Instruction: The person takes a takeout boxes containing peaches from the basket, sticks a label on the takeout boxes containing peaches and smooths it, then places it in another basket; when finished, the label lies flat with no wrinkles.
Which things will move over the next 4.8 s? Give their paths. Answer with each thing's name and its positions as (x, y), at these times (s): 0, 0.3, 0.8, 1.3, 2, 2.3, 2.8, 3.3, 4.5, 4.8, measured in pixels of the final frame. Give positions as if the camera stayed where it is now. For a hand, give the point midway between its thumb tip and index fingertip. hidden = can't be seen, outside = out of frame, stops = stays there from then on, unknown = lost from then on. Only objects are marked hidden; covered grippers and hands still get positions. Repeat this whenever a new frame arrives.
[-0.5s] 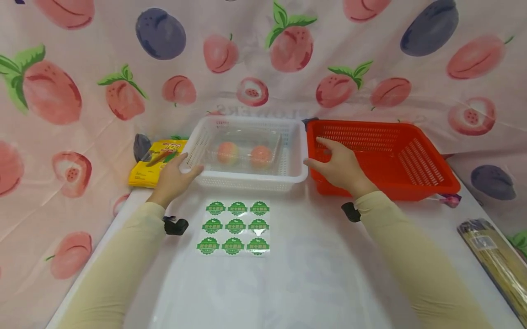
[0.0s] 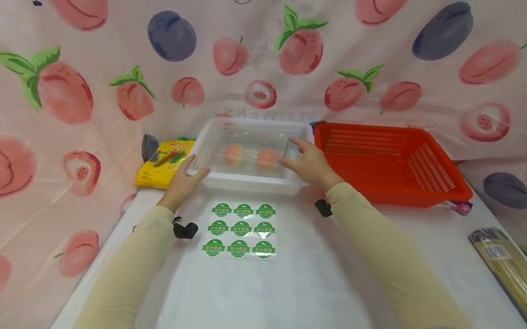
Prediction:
clear plastic takeout box with two peaches: (253, 153) (253, 153) (251, 153) (251, 153) (254, 133) (267, 125) (304, 148) (344, 178) (352, 241) (350, 239)
right hand: (285, 149) (275, 146) (273, 148) (274, 149) (286, 135) (306, 130) (348, 152) (394, 186) (400, 245) (394, 238)

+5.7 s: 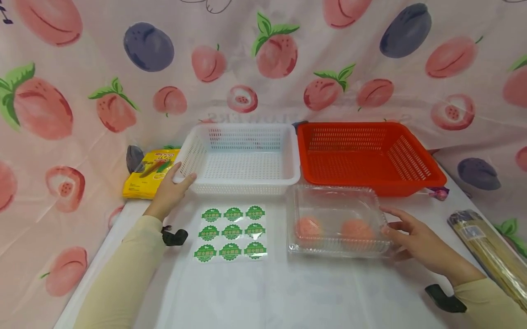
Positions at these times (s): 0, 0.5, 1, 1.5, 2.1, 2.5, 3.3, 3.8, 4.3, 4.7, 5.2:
round green label sticker: (255, 212) (255, 212) (255, 212) (255, 212) (255, 212) (255, 212) (255, 209) (251, 207) (257, 205) (269, 209) (272, 206)
left hand: (190, 167) (190, 167) (180, 165) (184, 196) (198, 215) (202, 215) (208, 211) (216, 212) (213, 209) (219, 211) (222, 208)
right hand: (380, 217) (387, 215) (373, 195) (309, 209) (253, 234) (242, 250) (244, 260) (242, 261) (260, 225) (278, 209) (279, 208)

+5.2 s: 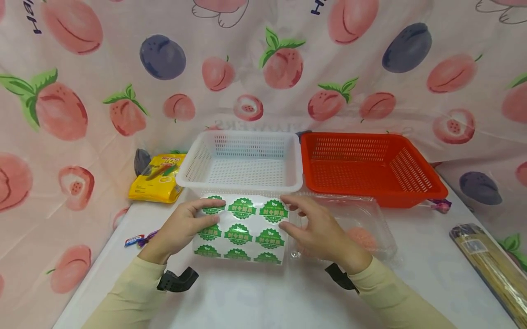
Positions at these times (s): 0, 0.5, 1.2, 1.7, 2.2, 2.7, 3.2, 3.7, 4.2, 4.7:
round green label sticker: (273, 211) (293, 199) (341, 198) (337, 211) (335, 213) stops
left hand: (225, 211) (225, 211) (225, 213) (226, 215) (230, 215) (231, 214) (228, 209) (263, 209) (291, 217) (299, 215)
right hand: (280, 213) (296, 204) (347, 199) (344, 210) (341, 214) (341, 211) (338, 213) (331, 215) (329, 222) (343, 224)

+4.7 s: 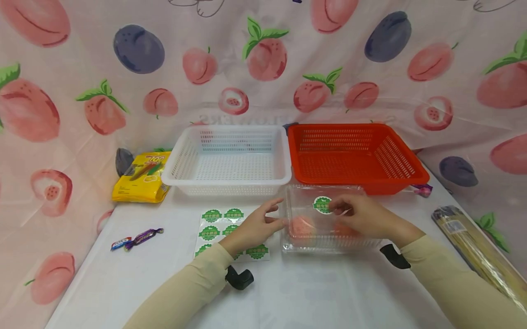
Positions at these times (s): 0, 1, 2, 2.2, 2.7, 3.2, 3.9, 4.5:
clear plastic takeout box with two peaches: (330, 218) (330, 219) (336, 224) (342, 223) (364, 189) (363, 161) (370, 134) (366, 144)
round green label sticker: (323, 205) (325, 205) (331, 210) (337, 207) (357, 176) (361, 146) (367, 123) (361, 133)
left hand: (288, 208) (294, 211) (296, 214) (301, 213) (318, 186) (320, 159) (303, 177) (311, 177)
right hand: (332, 214) (365, 211) (376, 219) (386, 218) (409, 190) (414, 159) (414, 131) (404, 136)

